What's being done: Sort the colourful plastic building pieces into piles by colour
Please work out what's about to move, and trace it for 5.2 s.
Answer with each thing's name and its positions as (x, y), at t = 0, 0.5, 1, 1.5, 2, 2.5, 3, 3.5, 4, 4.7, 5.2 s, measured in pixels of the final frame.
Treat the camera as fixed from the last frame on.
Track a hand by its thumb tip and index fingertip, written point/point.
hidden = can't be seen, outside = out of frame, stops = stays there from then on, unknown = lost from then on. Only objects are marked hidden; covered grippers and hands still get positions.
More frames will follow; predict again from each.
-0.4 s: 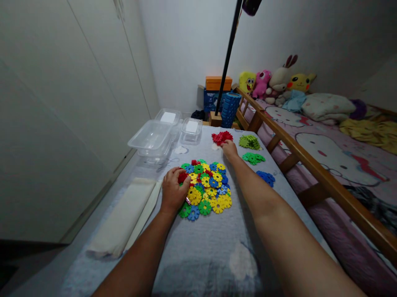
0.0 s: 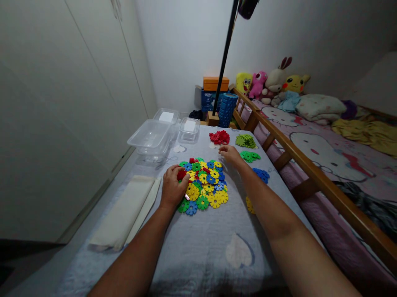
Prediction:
yellow flower-shaped disc: (218, 164) (218, 164) (230, 164) (257, 197) hidden hidden hidden hidden hidden hidden hidden
yellow flower-shaped disc: hidden hidden hidden hidden hidden (216, 175) (235, 179) (266, 199) hidden hidden hidden
left hand: (187, 174)/(186, 171) (188, 175)/(186, 171) (190, 178)/(186, 171) (197, 205)/(190, 175) (198, 201)/(191, 176) (199, 192)/(191, 173) (196, 187)/(189, 172) (194, 183)/(188, 171) (193, 182)/(187, 171) (189, 178)/(186, 172) (189, 178)/(186, 172)
right hand: (221, 154)/(217, 152) (219, 166)/(217, 167) (234, 163)/(232, 166) (257, 194)/(254, 198) (241, 186)/(238, 182) (216, 179)/(212, 175) (238, 178)/(233, 176) (270, 205)/(265, 205) (244, 195)/(241, 194) (225, 196)/(222, 192) (227, 197)/(225, 193)

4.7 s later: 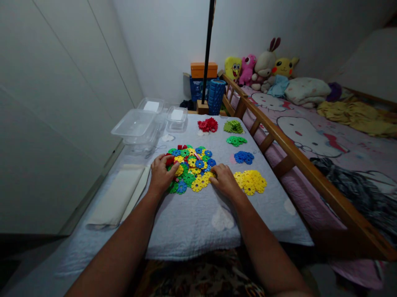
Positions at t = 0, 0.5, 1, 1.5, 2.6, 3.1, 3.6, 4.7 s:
yellow flower-shaped disc: (210, 176) (210, 175) (245, 174) (250, 175) hidden hidden hidden hidden
blue flower-shaped disc: hidden hidden hidden hidden (206, 159) (253, 154) (252, 158) hidden
blue flower-shaped disc: hidden hidden hidden hidden hidden (211, 163) (211, 163) (224, 155)
right hand: (212, 177)/(210, 174) (213, 177)/(212, 174) (247, 171)/(245, 171) (253, 172)/(248, 171) (206, 163)/(202, 161) (255, 153)/(256, 152) (254, 156)/(254, 156) (225, 156)/(222, 155)

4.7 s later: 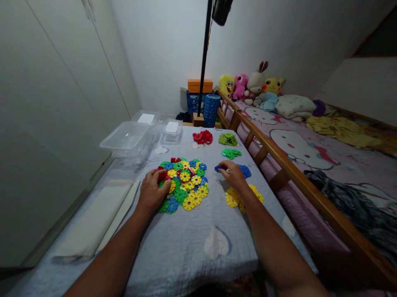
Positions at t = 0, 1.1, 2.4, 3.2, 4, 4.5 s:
blue flower-shaped disc: (219, 168) (248, 168) hidden hidden hidden hidden
blue flower-shaped disc: (202, 167) (202, 167) (203, 167) (239, 160) (246, 168) hidden
right hand: (220, 170)/(217, 168) (250, 164)/(248, 163) (204, 169)/(200, 166) (243, 158)/(238, 158) (249, 164)/(245, 161) (204, 177)/(196, 171)

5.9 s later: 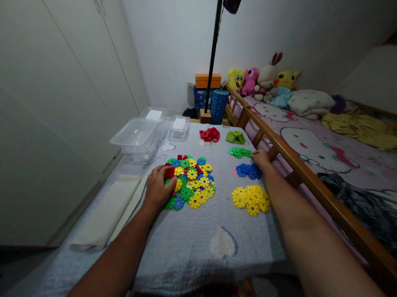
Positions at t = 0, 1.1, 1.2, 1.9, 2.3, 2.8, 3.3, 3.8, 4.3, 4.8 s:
yellow flower-shaped disc: (208, 168) (206, 168) (211, 166) (250, 192) hidden hidden hidden hidden hidden hidden
yellow flower-shaped disc: hidden hidden hidden hidden hidden (204, 180) (216, 182) (265, 193) hidden hidden
right hand: (252, 157)/(251, 155) (209, 168)/(207, 167) (214, 164)/(211, 165) (251, 189)/(250, 189) (237, 185)/(232, 183) (204, 184)/(202, 178) (218, 180)/(217, 181) (267, 191)/(267, 193) (257, 188)/(255, 188) (205, 180)/(206, 176)

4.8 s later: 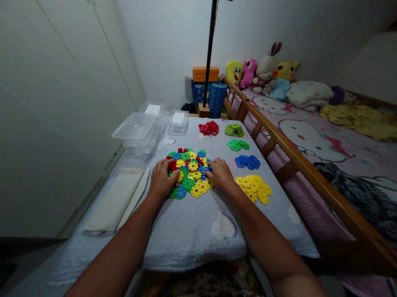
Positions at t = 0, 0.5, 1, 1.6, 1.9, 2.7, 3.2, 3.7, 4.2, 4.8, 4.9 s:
blue flower-shaped disc: (209, 169) (227, 159) (254, 159) hidden hidden hidden hidden hidden hidden hidden hidden
blue flower-shaped disc: hidden hidden (208, 173) (208, 173) (206, 173) (252, 159) (254, 161) hidden hidden hidden hidden
yellow flower-shaped disc: hidden hidden hidden hidden hidden (209, 182) (209, 182) (209, 182) (208, 180) (208, 173) (208, 172)
right hand: (206, 172)/(207, 168) (230, 158)/(229, 159) (258, 159)/(258, 158) (212, 172)/(209, 169) (207, 178)/(205, 172) (256, 157)/(254, 158) (262, 163)/(259, 162) (214, 171)/(212, 170) (210, 179)/(211, 174) (210, 173)/(208, 169) (210, 172)/(208, 170)

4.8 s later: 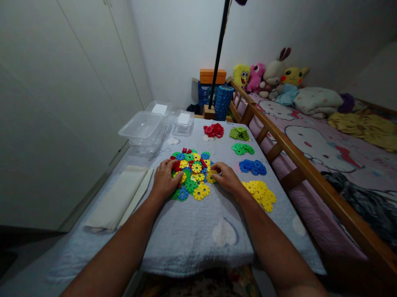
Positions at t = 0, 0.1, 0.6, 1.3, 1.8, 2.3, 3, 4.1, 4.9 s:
yellow flower-shaped disc: (212, 176) (212, 175) (224, 167) (243, 187) hidden hidden hidden hidden hidden
yellow flower-shaped disc: (214, 179) (214, 179) (214, 179) (214, 179) (213, 181) (213, 180) (271, 191) hidden hidden
green flower-shaped disc: hidden hidden hidden hidden hidden hidden (214, 180) (215, 176) (248, 147)
right hand: (213, 176)/(211, 172) (214, 175)/(211, 173) (226, 165)/(224, 164) (249, 189)/(245, 191) (216, 183)/(212, 179) (211, 180)/(207, 178) (271, 188)/(270, 188) (216, 181)/(213, 175) (251, 148)/(251, 147)

